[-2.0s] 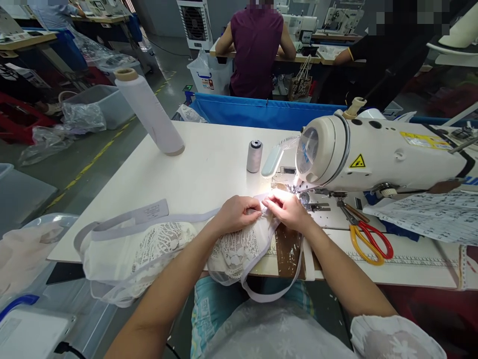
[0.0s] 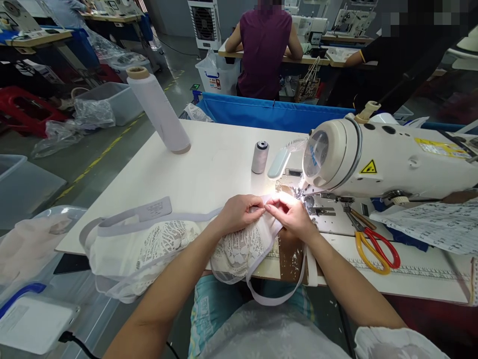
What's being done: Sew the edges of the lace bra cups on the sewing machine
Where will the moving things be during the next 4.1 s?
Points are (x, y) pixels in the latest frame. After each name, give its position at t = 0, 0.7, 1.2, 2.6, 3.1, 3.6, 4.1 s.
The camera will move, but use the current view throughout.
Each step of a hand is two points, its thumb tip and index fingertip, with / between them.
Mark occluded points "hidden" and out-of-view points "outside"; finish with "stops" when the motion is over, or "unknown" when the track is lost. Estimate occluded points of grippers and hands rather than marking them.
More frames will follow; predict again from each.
left hand: (262, 210)/(261, 215) (266, 217)/(263, 212) (265, 213)/(259, 213) (271, 221)/(252, 221) (271, 217)/(266, 221) (270, 216)/(258, 219) (269, 217)/(260, 221)
right hand: (266, 207)/(267, 206) (264, 210)/(265, 214) (268, 208)/(267, 212) (268, 212)/(269, 216) (269, 209)/(270, 212) (270, 200)/(273, 205) (274, 195)/(276, 199)

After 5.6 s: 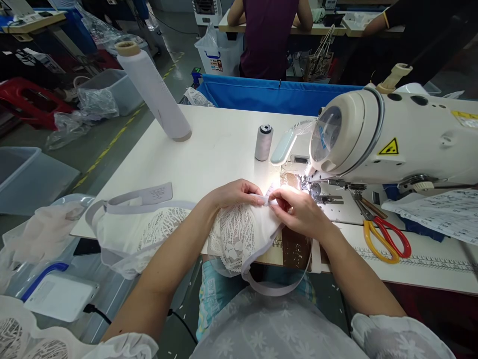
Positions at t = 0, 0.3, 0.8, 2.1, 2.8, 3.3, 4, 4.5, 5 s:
left hand: (266, 204)/(263, 207) (265, 202)/(260, 207) (267, 202)/(257, 206) (263, 202)/(258, 203) stops
right hand: (274, 205)/(271, 206) (272, 204)/(271, 209) (273, 206)/(272, 211) (278, 207)/(279, 212) (277, 207)/(279, 213) (280, 205)/(282, 211) (278, 203)/(279, 209) (284, 199)/(287, 206) (285, 197)/(289, 204)

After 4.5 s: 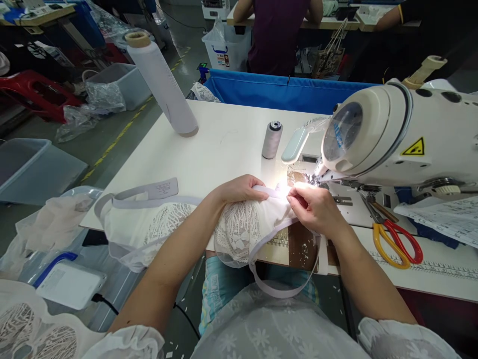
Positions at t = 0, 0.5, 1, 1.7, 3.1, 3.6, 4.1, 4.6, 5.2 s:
red and yellow handled scissors: (386, 231) (386, 231) (386, 231) (386, 231) hidden (296, 216) (295, 215) (344, 225) (364, 228)
left hand: (269, 199)/(262, 201) (269, 198)/(264, 200) (269, 196)/(267, 199) (295, 207)/(287, 210) (267, 186)/(264, 189) (266, 184)/(264, 189) (266, 185)/(265, 190) (240, 170)/(241, 175) (252, 190)/(247, 189)
right hand: (292, 198)/(295, 206) (293, 196)/(298, 204) (295, 196)/(300, 205) (296, 198)/(282, 192) unknown

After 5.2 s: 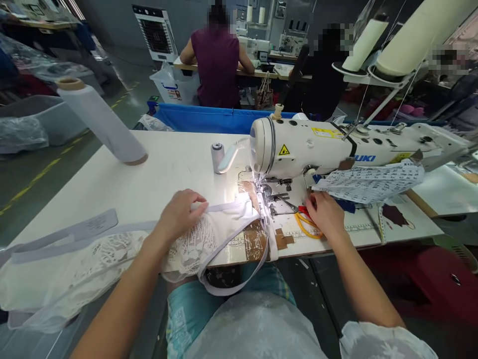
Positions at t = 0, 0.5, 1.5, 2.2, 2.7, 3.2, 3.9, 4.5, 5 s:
white lace bra with lavender trim: (190, 245) (191, 254) (199, 230) (199, 232) (198, 232) stops
wooden-handled awl: (306, 193) (307, 192) (239, 194) stops
left hand: (205, 202)/(202, 203) (214, 214)/(206, 214) (225, 189)/(218, 198) (224, 190)/(218, 198) stops
right hand: (310, 199)/(312, 199) (310, 194)/(311, 195) (248, 205)/(239, 199) stops

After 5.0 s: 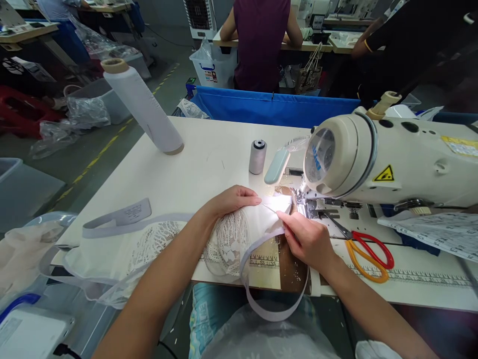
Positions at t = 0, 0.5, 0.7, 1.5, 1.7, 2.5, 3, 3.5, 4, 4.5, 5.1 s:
white lace bra with lavender trim: (226, 240) (226, 240) (226, 240) (226, 240) (225, 240) (226, 248) stops
wooden-handled awl: (280, 215) (281, 216) (280, 216) (281, 214) (281, 215) (289, 213) (291, 213) (290, 214) (288, 215) (289, 215) (293, 215)
left hand: (264, 204)/(258, 210) (263, 199)/(259, 205) (262, 199)/(257, 206) (264, 204)/(257, 209) (264, 205)/(257, 210) (267, 219)/(259, 219) (265, 217)/(257, 216) (264, 221)/(261, 219) (267, 221)/(261, 219) (267, 215)/(259, 220) (265, 213)/(257, 216)
right hand: (287, 226)/(277, 214) (288, 225)/(277, 213) (287, 226)/(278, 215) (288, 223)/(277, 212) (289, 223)/(280, 215) (280, 215)/(285, 219) (282, 217)/(295, 223) (281, 217)/(294, 223) (278, 216)/(290, 224) (277, 216)/(293, 225) (294, 220)/(288, 212)

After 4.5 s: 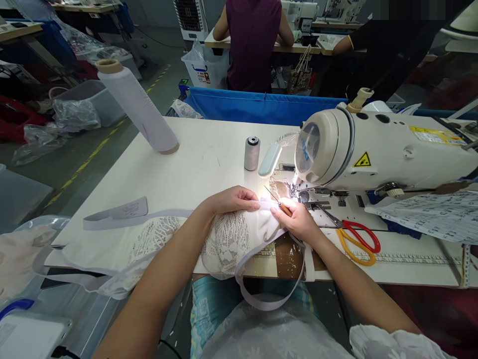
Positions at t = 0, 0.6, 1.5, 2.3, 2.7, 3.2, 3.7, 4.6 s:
red and yellow handled scissors: (347, 231) (347, 231) (348, 232) (292, 220) (291, 220) (291, 221) (293, 220) (296, 225)
wooden-handled awl: (282, 205) (286, 205) (297, 237) hidden hidden hidden hidden hidden
left hand: (262, 207)/(255, 212) (260, 205)/(253, 208) (254, 198)/(242, 198) (260, 199)/(257, 203) stops
right hand: (272, 208)/(287, 216) (288, 211)/(282, 205) (353, 238)/(354, 230) (291, 225)/(298, 218) (290, 225)/(296, 218) (290, 226)/(298, 221) (292, 226)/(298, 221) (298, 228)/(303, 226)

